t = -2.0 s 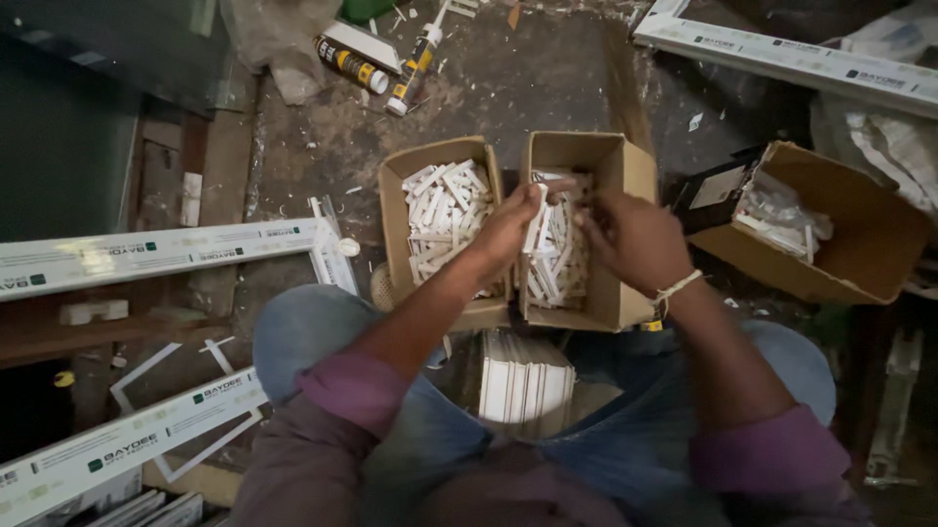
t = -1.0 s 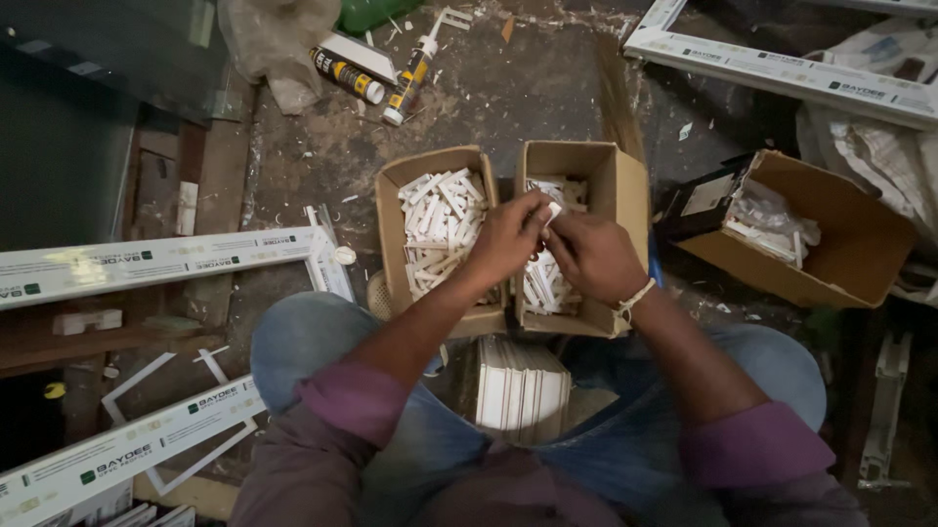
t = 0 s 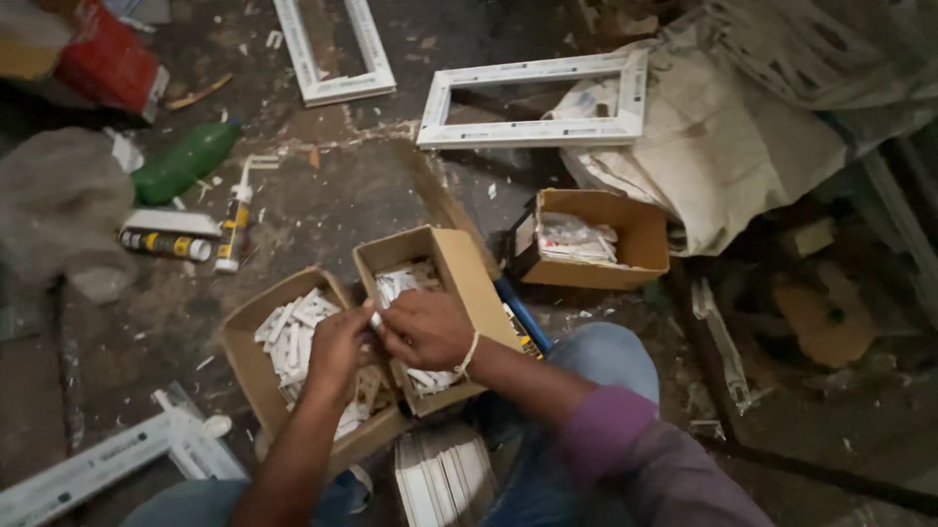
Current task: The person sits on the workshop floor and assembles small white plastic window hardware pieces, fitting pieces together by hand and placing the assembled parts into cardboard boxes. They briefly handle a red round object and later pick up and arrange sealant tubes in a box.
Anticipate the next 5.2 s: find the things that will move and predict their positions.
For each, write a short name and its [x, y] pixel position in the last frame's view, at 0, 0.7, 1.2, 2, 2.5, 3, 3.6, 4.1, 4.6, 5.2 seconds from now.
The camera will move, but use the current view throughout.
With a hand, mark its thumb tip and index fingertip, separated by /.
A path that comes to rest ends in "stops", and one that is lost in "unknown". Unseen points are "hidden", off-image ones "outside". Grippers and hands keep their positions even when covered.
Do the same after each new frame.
small white plastic strip: [377, 319] [349, 305] [347, 303] [342, 303] [427, 249] hidden hidden hidden hidden hidden
left hand: [365, 304]/[378, 321] [325, 293]/[336, 283] [342, 304]/[331, 283] [369, 326]/[358, 313] [312, 318]/[308, 299] [342, 322]/[319, 315] [346, 417]/[326, 339] [357, 410]/[332, 383] [355, 391]/[343, 395] [359, 309]/[372, 323]
right hand: [385, 335]/[376, 315] [368, 319]/[360, 314] [367, 309]/[361, 305] [364, 307]/[368, 309] [451, 251]/[458, 238] [442, 302]/[449, 299] [420, 315]/[430, 281] [407, 336]/[412, 300] [407, 334]/[406, 300] [400, 289]/[383, 292]

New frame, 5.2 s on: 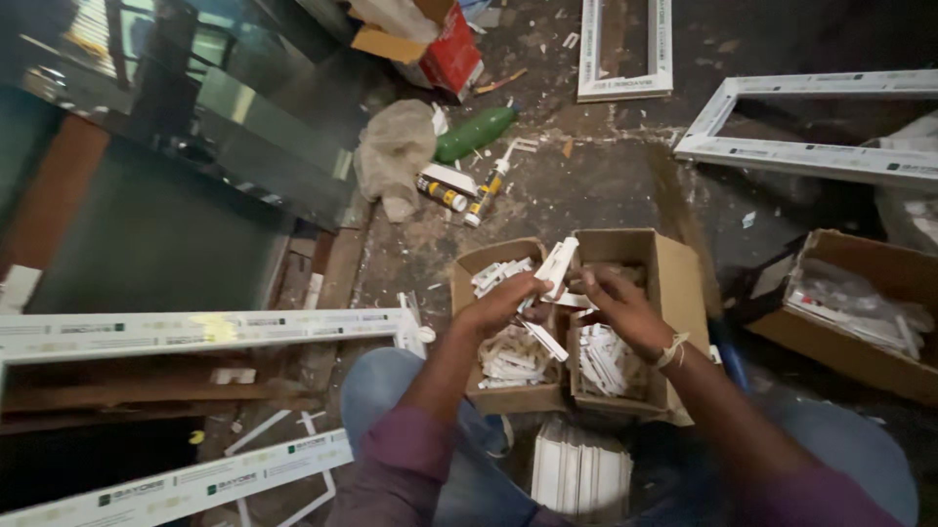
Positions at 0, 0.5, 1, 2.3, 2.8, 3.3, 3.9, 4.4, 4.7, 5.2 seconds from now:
small white plastic strip: [575, 300] [591, 290] [663, 263] [663, 265] [628, 283] [668, 268] [662, 271] [640, 287] [648, 290] [652, 292]
small white plastic strip: [560, 266] [567, 251] [608, 294] hidden [600, 324] [623, 279] [614, 321] [603, 291] stops
small white plastic strip: [545, 340] [557, 329] [563, 358] hidden hidden hidden hidden hidden hidden hidden
left hand: [548, 281]/[554, 298] [555, 274]/[562, 290] [577, 306]/[584, 309] [592, 335]/[605, 298] [569, 275]/[571, 252] [603, 302]/[595, 294] [605, 327]/[600, 326] [593, 302]/[588, 306] stops
right hand: [591, 278]/[575, 277] [589, 299]/[586, 284] [642, 268]/[622, 275] [650, 279]/[664, 264] [591, 303]/[593, 287] [618, 284]/[650, 280] [620, 286]/[626, 285] [590, 336]/[610, 273] [598, 342]/[622, 279] [596, 338]/[626, 279]

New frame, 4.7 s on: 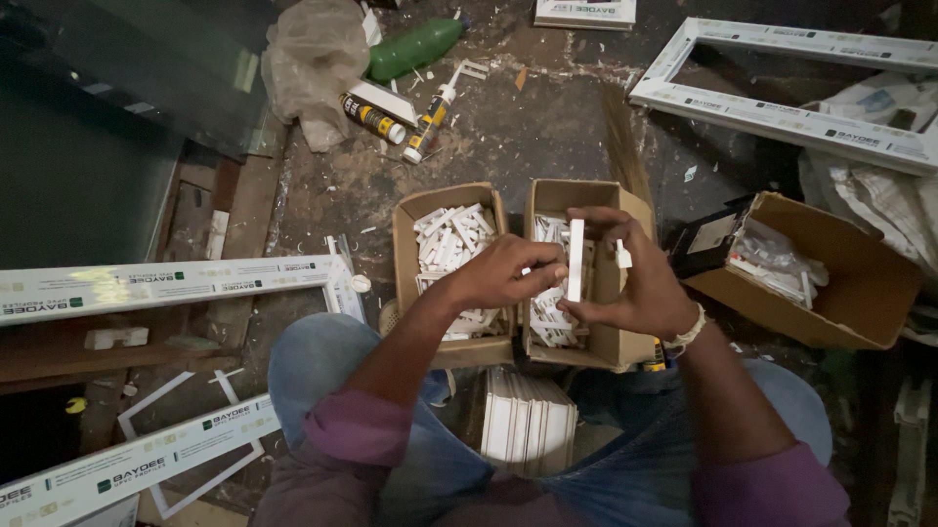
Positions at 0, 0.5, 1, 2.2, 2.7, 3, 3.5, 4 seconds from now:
small white plastic strip: [623, 256] [629, 260] [645, 264] [583, 275] [570, 244] [559, 260] [665, 205] hidden
left hand: [561, 273]/[551, 274] [560, 272]/[555, 272] [545, 242]/[542, 245] [556, 300]/[551, 283] [564, 246]/[569, 224] [548, 259]/[578, 235] [483, 181]/[483, 175] [561, 274]/[578, 226]
right hand: [566, 309]/[598, 244] [565, 305]/[603, 244] [584, 313]/[612, 258] [581, 326]/[599, 273] [576, 261]/[579, 229] [564, 282]/[573, 266] [666, 223]/[665, 228] [601, 247]/[614, 238]

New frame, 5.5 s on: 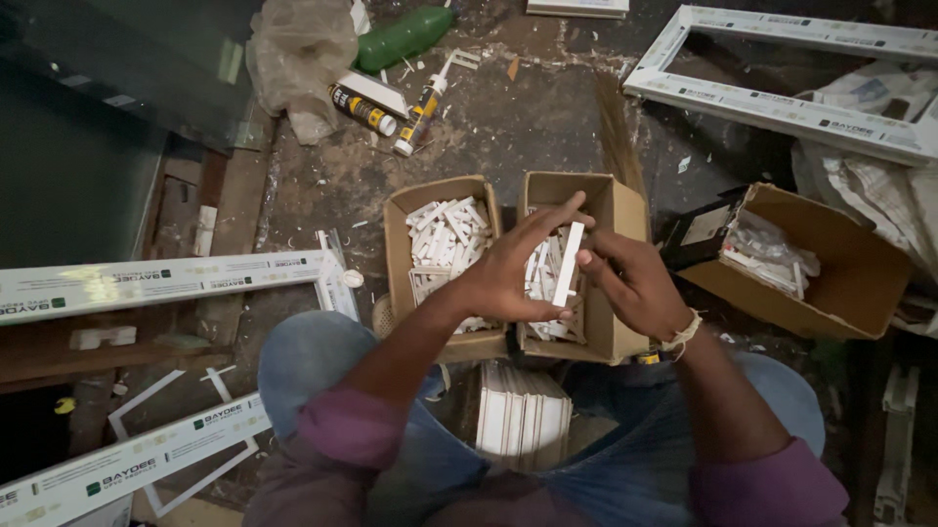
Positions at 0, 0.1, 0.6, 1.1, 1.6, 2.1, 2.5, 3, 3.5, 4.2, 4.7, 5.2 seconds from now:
small white plastic strip: [567, 263] [568, 261] [569, 282] [556, 259] [553, 275] [537, 285] [536, 256] hidden hidden hidden hidden hidden
left hand: [570, 319]/[582, 196] [570, 314]/[581, 196] [565, 336]/[591, 232] [565, 312]/[573, 203] [537, 305]/[581, 219] [536, 315]/[578, 223] [546, 307]/[549, 202] [562, 292]/[545, 201] [470, 234]/[453, 211] [486, 321]/[472, 262] [501, 300]/[494, 280] [503, 291]/[502, 284]
right hand: [581, 256]/[585, 259] [583, 254]/[588, 258] [586, 270]/[560, 253] [569, 251]/[546, 235] [563, 255]/[545, 234] [547, 262]/[532, 243] [532, 270]/[524, 242] [566, 243]/[578, 230] [574, 241]/[601, 229] [554, 271]/[579, 240] [530, 280]/[550, 255] [532, 279]/[546, 256]

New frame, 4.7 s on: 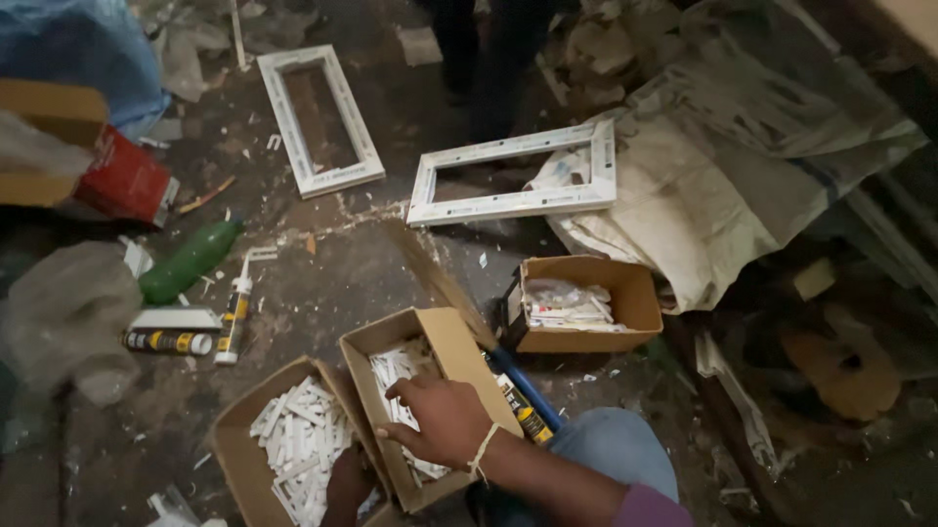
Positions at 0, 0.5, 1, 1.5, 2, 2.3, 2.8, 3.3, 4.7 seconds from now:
bunch of white plastic pieces: hidden hidden hidden [315, 444] [375, 388] [362, 409] [339, 380] [296, 395] [348, 358]
left hand: [391, 451]/[376, 435] [388, 441]/[386, 433] [345, 432]/[328, 424] [328, 419]/[314, 412] [366, 366]/[365, 353] [373, 369]/[395, 375] [330, 345]/[360, 344] [291, 361]/[305, 356] [374, 361]/[363, 351]
right hand: [381, 433]/[393, 397] [386, 429]/[392, 398] [351, 433]/[365, 394] [292, 492]/[284, 458] [353, 401]/[347, 382] [331, 420]/[325, 404] [343, 396]/[346, 351] [360, 372]/[364, 348] [431, 327]/[424, 310]

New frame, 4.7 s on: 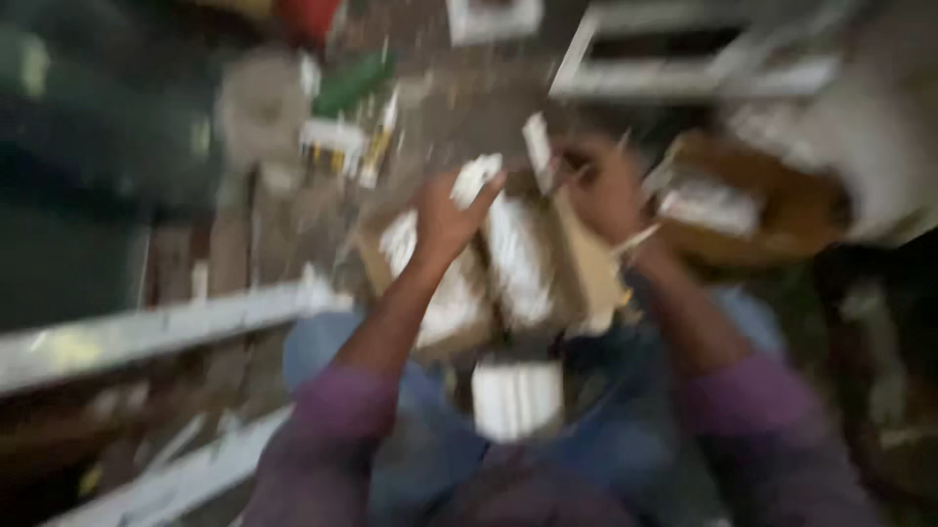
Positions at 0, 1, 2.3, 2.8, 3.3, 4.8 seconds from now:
bunch of white plastic pieces: [475, 179] [487, 210] [469, 190] [479, 190] [460, 196] [438, 222]
left hand: [498, 185]/[488, 179] [497, 209]/[512, 206] [493, 191]/[497, 182] [503, 196]/[507, 174] [494, 203]/[477, 158] [429, 232]/[431, 229]
right hand: [559, 166]/[557, 149] [501, 213]/[502, 195] [496, 198]/[497, 189] [513, 199]/[509, 195] [500, 203]/[514, 197] [463, 217]/[473, 200]

